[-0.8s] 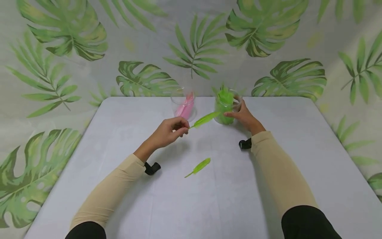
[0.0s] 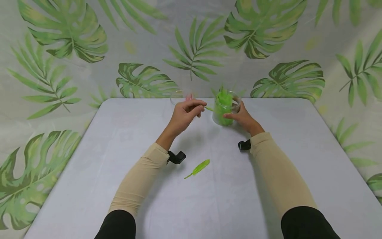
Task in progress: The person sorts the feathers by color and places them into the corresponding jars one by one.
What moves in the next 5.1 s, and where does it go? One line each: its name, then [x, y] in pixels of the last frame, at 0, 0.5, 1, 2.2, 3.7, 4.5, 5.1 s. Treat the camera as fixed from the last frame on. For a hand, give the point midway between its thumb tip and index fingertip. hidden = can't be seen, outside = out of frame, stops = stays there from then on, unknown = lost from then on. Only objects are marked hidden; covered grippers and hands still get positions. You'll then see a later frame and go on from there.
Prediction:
green feather: [215, 111] [212, 97] [222, 91] [226, 98] hidden hidden hidden
left hand: [206, 107] [205, 87] [212, 77] [221, 85] [222, 92] [196, 165] [196, 166]

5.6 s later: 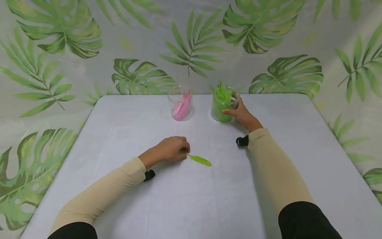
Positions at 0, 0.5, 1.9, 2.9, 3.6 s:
green feather: [199, 160] [201, 147] [216, 84] [227, 88] [228, 93]
left hand: [189, 155] [190, 146] [209, 73] [220, 75] [223, 81]

